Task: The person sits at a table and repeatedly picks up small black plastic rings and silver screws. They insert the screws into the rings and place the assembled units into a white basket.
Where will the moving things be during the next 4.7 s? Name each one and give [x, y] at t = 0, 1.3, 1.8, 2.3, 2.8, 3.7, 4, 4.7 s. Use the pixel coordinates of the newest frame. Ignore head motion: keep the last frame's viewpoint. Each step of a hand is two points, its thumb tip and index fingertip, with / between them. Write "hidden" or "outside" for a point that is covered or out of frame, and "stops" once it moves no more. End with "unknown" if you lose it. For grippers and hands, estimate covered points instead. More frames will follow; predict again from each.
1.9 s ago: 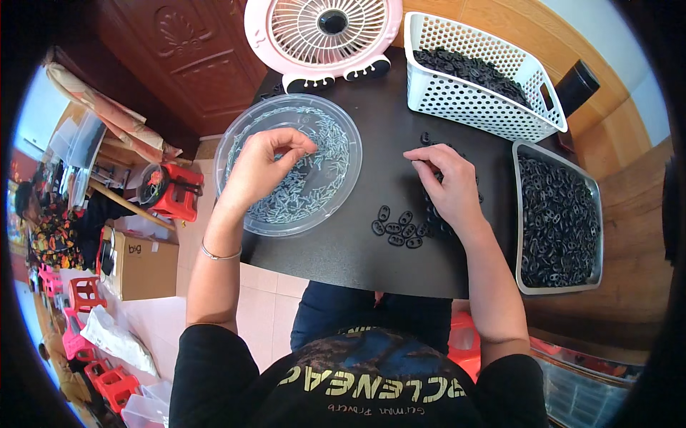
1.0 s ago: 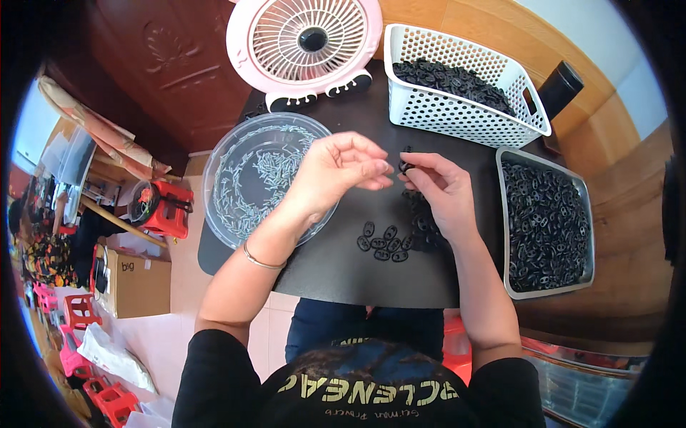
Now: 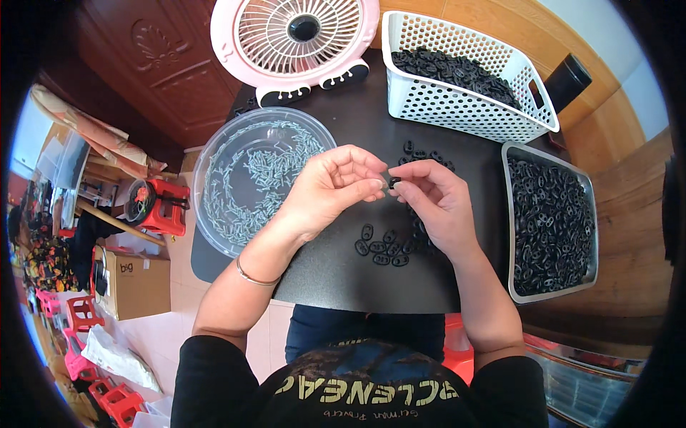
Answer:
black plastic ring: [393, 183] [399, 174] [394, 177] [395, 175] [395, 176] [393, 182] [409, 164] [410, 165]
small silver screws: [386, 187] [389, 175] [389, 181] [390, 177] [388, 180] [391, 181] [406, 169] [408, 167]
left hand: [380, 184]/[383, 169] [377, 164]/[383, 169] [385, 176]/[382, 183] [383, 179]/[384, 175] [382, 172]/[383, 182] [384, 187]/[383, 182] [373, 229]/[369, 212] [367, 219]/[372, 206]
right hand: [400, 189]/[396, 173] [406, 178]/[399, 164] [401, 182]/[396, 169] [401, 181]/[395, 170] [401, 180]/[396, 168] [402, 183]/[398, 173] [415, 167]/[414, 156] [417, 168]/[413, 156]

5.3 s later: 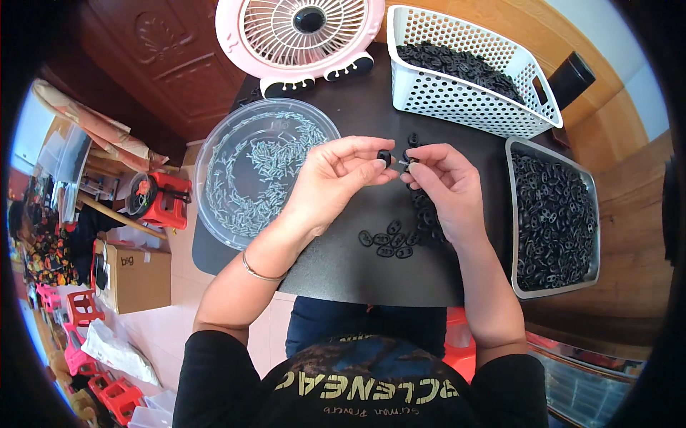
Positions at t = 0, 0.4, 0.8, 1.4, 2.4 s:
black plastic ring: [409, 165] [406, 170] [406, 166] [403, 170] [398, 182]
black oval plastic piece: [384, 157] [390, 161] [392, 162] [398, 165] [397, 181]
left hand: [382, 164]/[389, 145] [384, 166]/[388, 151] [386, 170]/[389, 150] [389, 174]/[394, 158] [385, 173]/[380, 157]
right hand: [416, 169]/[410, 154] [411, 174]/[408, 161] [409, 174]/[411, 161] [409, 176]/[413, 166] [391, 198]/[392, 167]

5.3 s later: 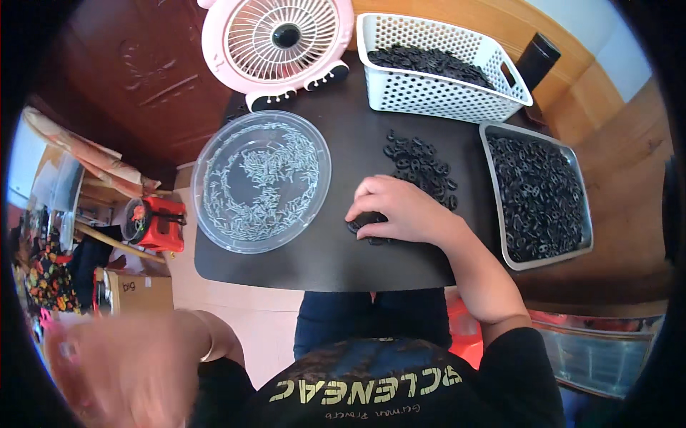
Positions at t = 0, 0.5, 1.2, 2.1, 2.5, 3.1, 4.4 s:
black plastic ring: hidden hidden hidden hidden [395, 182] [383, 168] [387, 166]
small silver screws: hidden hidden hidden [362, 150] [368, 158] [376, 167] [383, 170]
right hand: [366, 234]/[358, 216] [382, 202]/[378, 193] [387, 207]/[386, 195] [403, 188]/[398, 174] [409, 187]/[407, 174] [399, 171]/[390, 160] [391, 172]/[391, 161]

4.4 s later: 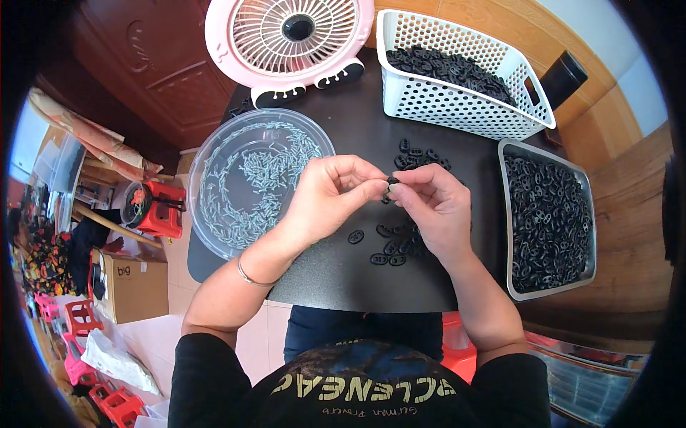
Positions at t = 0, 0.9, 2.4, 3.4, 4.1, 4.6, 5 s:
black plastic ring: [392, 182] [392, 179] [411, 165] [418, 158] [412, 170] [402, 182] [404, 178]
small silver screws: [388, 186] [386, 182] [404, 163] [414, 159] [405, 172] [394, 182] [396, 179]
black oval plastic piece: [388, 183] [388, 183] [388, 183] hidden [383, 163] [376, 164] [381, 171]
right hand: [397, 189]/[397, 178] [397, 186]/[398, 174] [414, 168]/[411, 161] [426, 158]/[423, 146] [415, 174]/[412, 164] [404, 188]/[405, 174] [404, 184]/[406, 172]

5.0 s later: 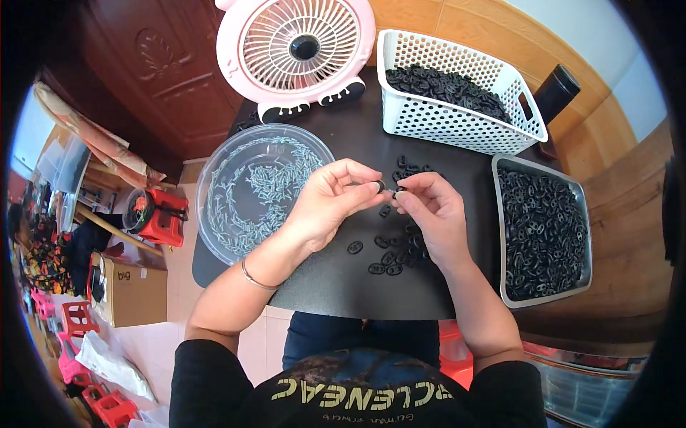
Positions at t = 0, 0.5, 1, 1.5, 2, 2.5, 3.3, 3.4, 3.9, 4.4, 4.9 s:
black plastic ring: [400, 192] [397, 193] [399, 192] [394, 194] [393, 194] [390, 196] [391, 202] [390, 203] [448, 60] hidden hidden
black oval plastic piece: [378, 185] [383, 184] [385, 185] [388, 190] [390, 192] [388, 195] [389, 202] [389, 203] [448, 60] hidden hidden
left hand: [374, 186]/[376, 178] [373, 187]/[374, 176] [375, 188]/[377, 177] [378, 194]/[379, 183] [379, 197]/[382, 189] [377, 191]/[378, 174] [379, 197]/[379, 174] [379, 196]/[378, 174] [383, 205]/[386, 181] outside [259, 293]/[253, 267]
right hand: [400, 197]/[401, 186] [398, 198]/[400, 187] [400, 196]/[403, 186] [399, 198]/[401, 189] [398, 200]/[403, 193] [386, 210]/[389, 181] [383, 216]/[388, 191] [383, 216]/[387, 191] [440, 71]/[455, 54] [428, 119]/[438, 84] [402, 211]/[399, 198]

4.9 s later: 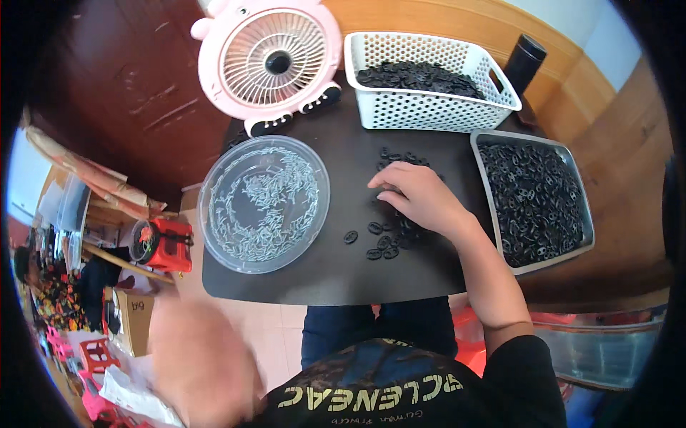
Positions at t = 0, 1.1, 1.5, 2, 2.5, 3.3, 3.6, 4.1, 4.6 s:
black plastic ring: hidden hidden [377, 166] [368, 181] [367, 184] [368, 178] stops
small silver screws: hidden [309, 183] [361, 174] [362, 185] [362, 185] [365, 183] stops
left hand: [255, 285]/[246, 261] [304, 192]/[298, 189] [357, 182]/[355, 174] [357, 189]/[353, 160] [359, 190]/[354, 157] [359, 190]/[358, 180] [359, 183]/[358, 187] [357, 189]/[356, 189] [357, 184]/[358, 182]
right hand: [385, 197]/[380, 185] [373, 200]/[374, 193] [384, 165]/[383, 164] [376, 184]/[370, 173] [373, 188]/[367, 176] [378, 180]/[369, 168] [378, 181]/[370, 168] [376, 183]/[370, 175] [377, 177]/[369, 169]

